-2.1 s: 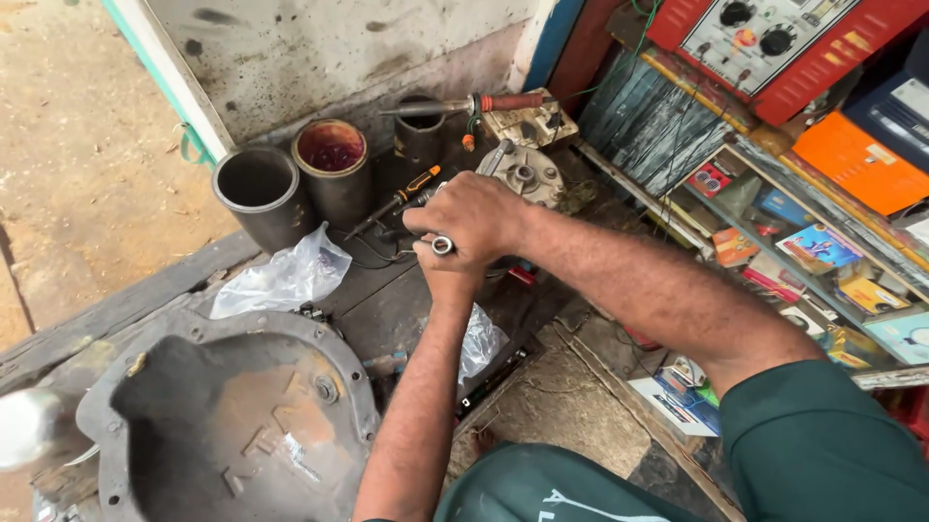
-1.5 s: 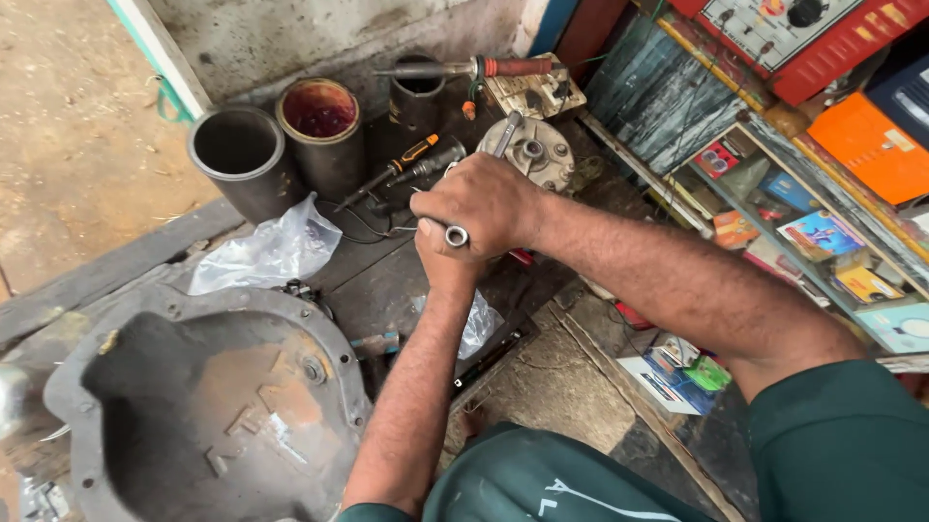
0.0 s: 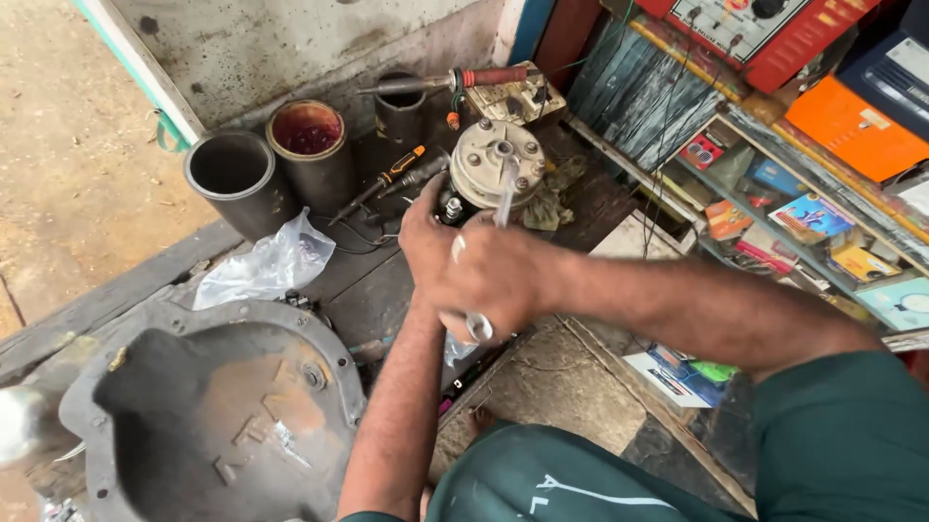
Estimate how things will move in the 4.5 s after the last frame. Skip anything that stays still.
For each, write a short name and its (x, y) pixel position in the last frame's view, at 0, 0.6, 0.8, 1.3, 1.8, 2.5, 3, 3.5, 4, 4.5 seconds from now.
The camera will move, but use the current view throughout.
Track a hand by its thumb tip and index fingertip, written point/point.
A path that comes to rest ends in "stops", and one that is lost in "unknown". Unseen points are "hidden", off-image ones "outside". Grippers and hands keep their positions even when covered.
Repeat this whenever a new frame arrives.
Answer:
steel ring spanner: (496, 241) (535, 253) (504, 243) (551, 256) (484, 227) (516, 246) (505, 245) (499, 242) (493, 238) (485, 235)
left hand: (468, 204)/(438, 171) (494, 209)/(440, 171) (497, 214)/(438, 169) (499, 219)/(441, 173) (447, 205)/(426, 167) (493, 212)/(434, 168) (498, 217)/(439, 167) (496, 203)/(432, 169) (489, 202)/(425, 168) (464, 194)/(424, 167)
right hand: (450, 305)/(451, 288) (517, 328)/(521, 315) (450, 316)/(462, 298) (537, 331)/(549, 320) (422, 278)/(415, 263) (494, 326)/(493, 322) (458, 317)/(450, 305) (453, 303)/(431, 289) (443, 300)/(424, 285) (431, 299)/(406, 271)

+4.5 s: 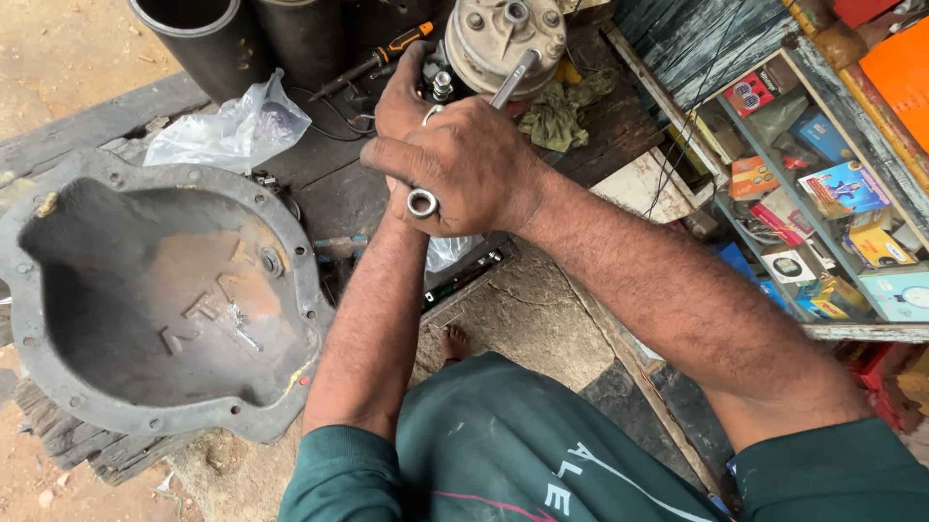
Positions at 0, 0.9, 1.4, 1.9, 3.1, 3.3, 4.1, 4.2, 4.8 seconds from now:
steel ring spanner: (478, 126) (427, 108) (423, 107) (414, 86) (505, 88) (496, 86) (538, 103) (526, 94) (501, 79)
starter motor with grey end cap: (493, 61) (485, 88) (489, 83) (499, 82) (504, 79) (503, 77) (495, 84) (499, 79) (504, 73)
left hand: (465, 84)/(421, 42) (355, 127)/(387, 122) (403, 85)/(415, 52) (393, 113)/(415, 93) (448, 115)/(441, 94) (454, 119)/(440, 85) (473, 119)/(439, 70) (458, 122)/(438, 74) (462, 119)/(444, 80)
right hand: (401, 197)/(374, 156) (343, 126)/(347, 101) (352, 164)/(332, 143) (330, 136)/(303, 111) (424, 130)/(404, 94) (412, 136)/(392, 92) (471, 150)/(452, 154) (454, 148)/(432, 144) (419, 124)/(393, 85)

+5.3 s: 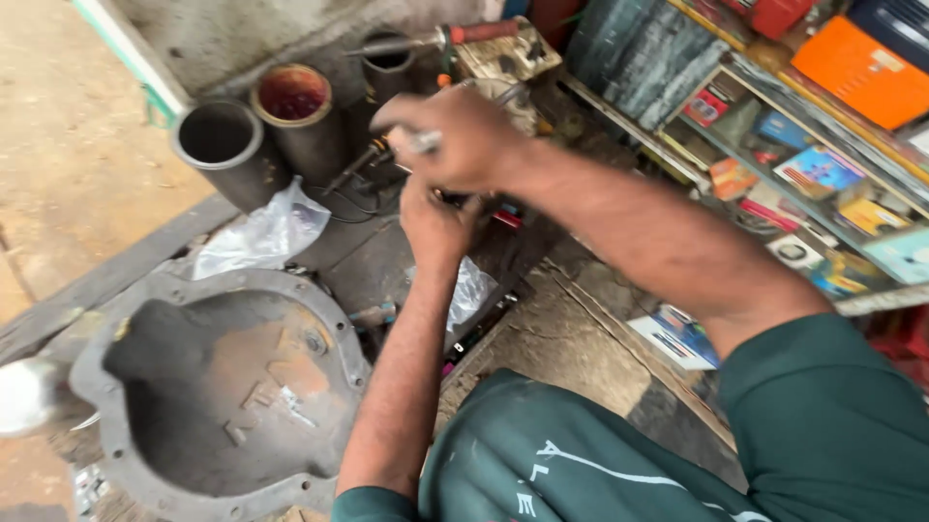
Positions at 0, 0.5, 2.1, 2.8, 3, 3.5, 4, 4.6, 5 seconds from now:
steel ring spanner: (472, 113) (679, 248) hidden hidden hidden hidden hidden hidden hidden
starter motor with grey end cap: (488, 142) (498, 154) (525, 203) hidden hidden hidden hidden hidden hidden
wooden tool drawer: (479, 334) (479, 334) (498, 327) (513, 351) (508, 354) (508, 354) (508, 354) (508, 354) (522, 364)
left hand: (476, 189)/(445, 170) (475, 185)/(446, 173) (462, 207)/(441, 217) (476, 469)/(462, 484) (476, 473)/(466, 489) (466, 475)/(459, 491) (455, 473)/(449, 485) (463, 471)/(452, 477) (507, 429)/(461, 429)
right hand: (400, 144)/(380, 125) (647, 235)/(631, 226) (521, 328)/(515, 311) (582, 371)/(573, 355) (557, 345)/(553, 327) (546, 259)/(571, 236) (530, 310)/(529, 293) (502, 364)/(491, 345) (516, 341)/(515, 309)

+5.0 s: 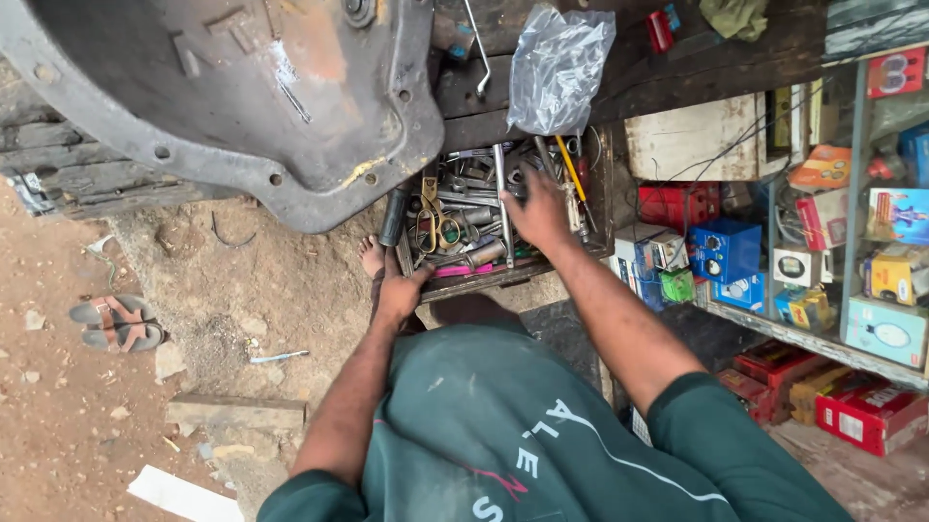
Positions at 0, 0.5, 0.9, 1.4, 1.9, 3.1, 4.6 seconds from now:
wooden tool drawer: (501, 210) (506, 205) (513, 212) (517, 210) (517, 213) (525, 205) (530, 199)
L-shaped steel socket wrench: (504, 203) (502, 184) (568, 197) (454, 213) (429, 210) stops
large steel socket: (486, 254) (486, 254) (486, 254) (486, 254) (486, 254) (486, 254) (507, 250)
left hand: (432, 268)/(387, 240) (422, 281)/(429, 267) (422, 282)/(387, 252) (428, 286)/(395, 262) (412, 271)/(396, 259) (414, 264)/(390, 250) (423, 257)/(401, 246)
right hand: (501, 195)/(524, 162) (493, 205)/(502, 160) (560, 211)/(562, 187) (461, 247)/(454, 210) (521, 166)/(525, 134) (553, 240)/(563, 205) (521, 259)/(510, 237)

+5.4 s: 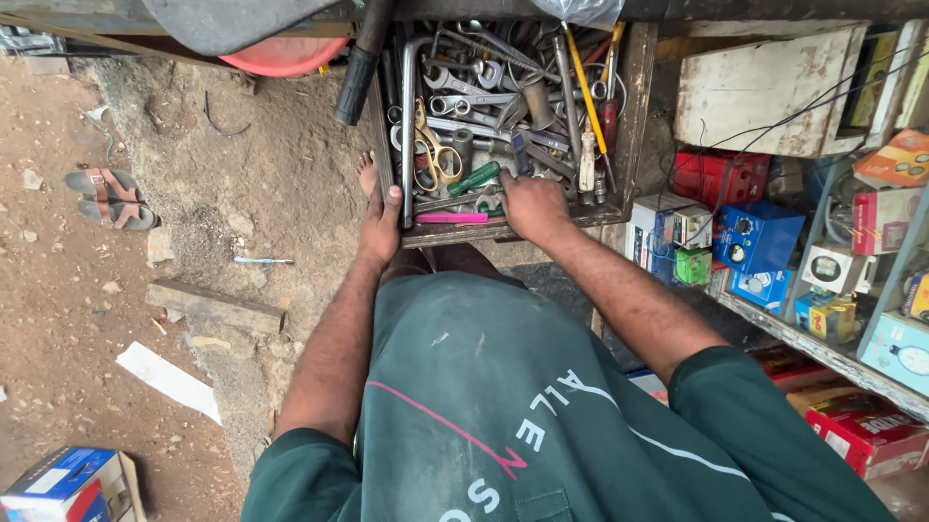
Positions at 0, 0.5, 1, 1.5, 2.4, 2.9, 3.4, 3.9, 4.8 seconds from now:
wooden tool drawer: (505, 133) (507, 134) (501, 132) (476, 152) (471, 154) (471, 136) (467, 117) (472, 127) (484, 131)
small chrome socket: hidden (543, 198) (587, 190) outside hidden hidden hidden hidden hidden
left hand: (394, 188)/(378, 174) (394, 188)/(379, 175) (352, 184)/(387, 189) (345, 187)/(362, 166) (345, 176)/(381, 195) (347, 181)/(379, 197) (376, 188)/(358, 192) (380, 215)/(353, 199) (402, 183)/(372, 150)
right hand: (505, 199)/(506, 179) (527, 211)/(531, 193) (588, 185)/(582, 179) outside (541, 113)/(557, 79) (574, 197)/(596, 180) (577, 195)/(583, 186) (579, 200)/(584, 191) (587, 178)/(624, 144)

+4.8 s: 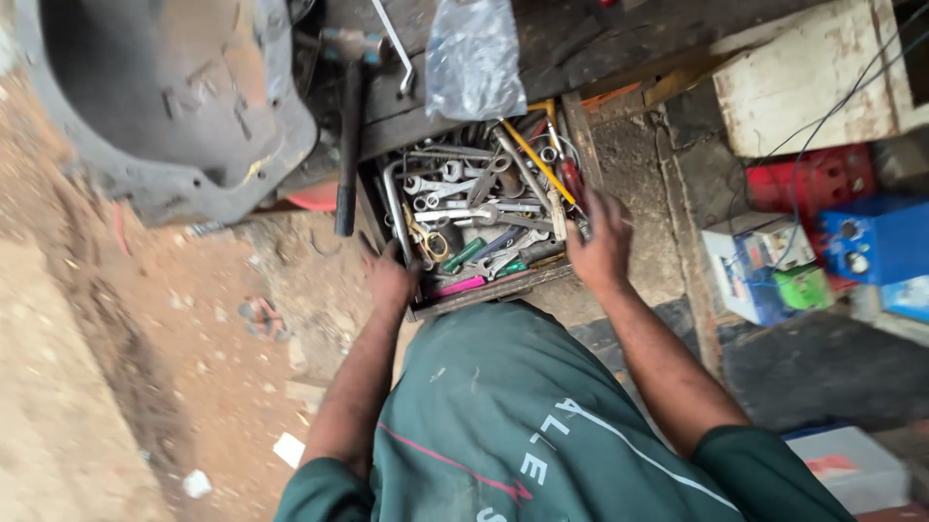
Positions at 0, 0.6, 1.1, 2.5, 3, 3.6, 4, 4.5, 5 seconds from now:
wooden tool drawer: (479, 206) (486, 210) (486, 210) (486, 210) (479, 222) (483, 229) (483, 229) (483, 229) (495, 215)
L-shaped steel socket wrench: (396, 212) (397, 211) (377, 199) (389, 231) stops
long yellow screwdriver: (539, 162) (539, 162) (539, 162) (539, 162) (539, 162) (572, 229) (467, 276) (451, 234) (451, 234)
file with pale wooden handle: (557, 215) (557, 215) (557, 215) (557, 215) (558, 231) (577, 296) (540, 305) (511, 247) (511, 247)
brass-handled scissors: (424, 239) (424, 239) hidden (399, 258) (407, 266) (419, 278) stops
left hand: (420, 266)/(393, 244) (419, 261)/(396, 246) (444, 266)/(435, 220) (423, 289)/(403, 250) (454, 295)/(436, 253) (518, 295)/(537, 258) (495, 295)/(489, 268) (473, 275)/(461, 266) (469, 308)/(463, 301)
right hand: (568, 226)/(590, 187) (471, 229)/(476, 161) (480, 172)/(484, 120) (615, 224)/(618, 211) (556, 248)/(571, 224) (586, 317)/(589, 286) (562, 319)/(545, 288) (620, 248)/(609, 234) (606, 247)/(610, 235)

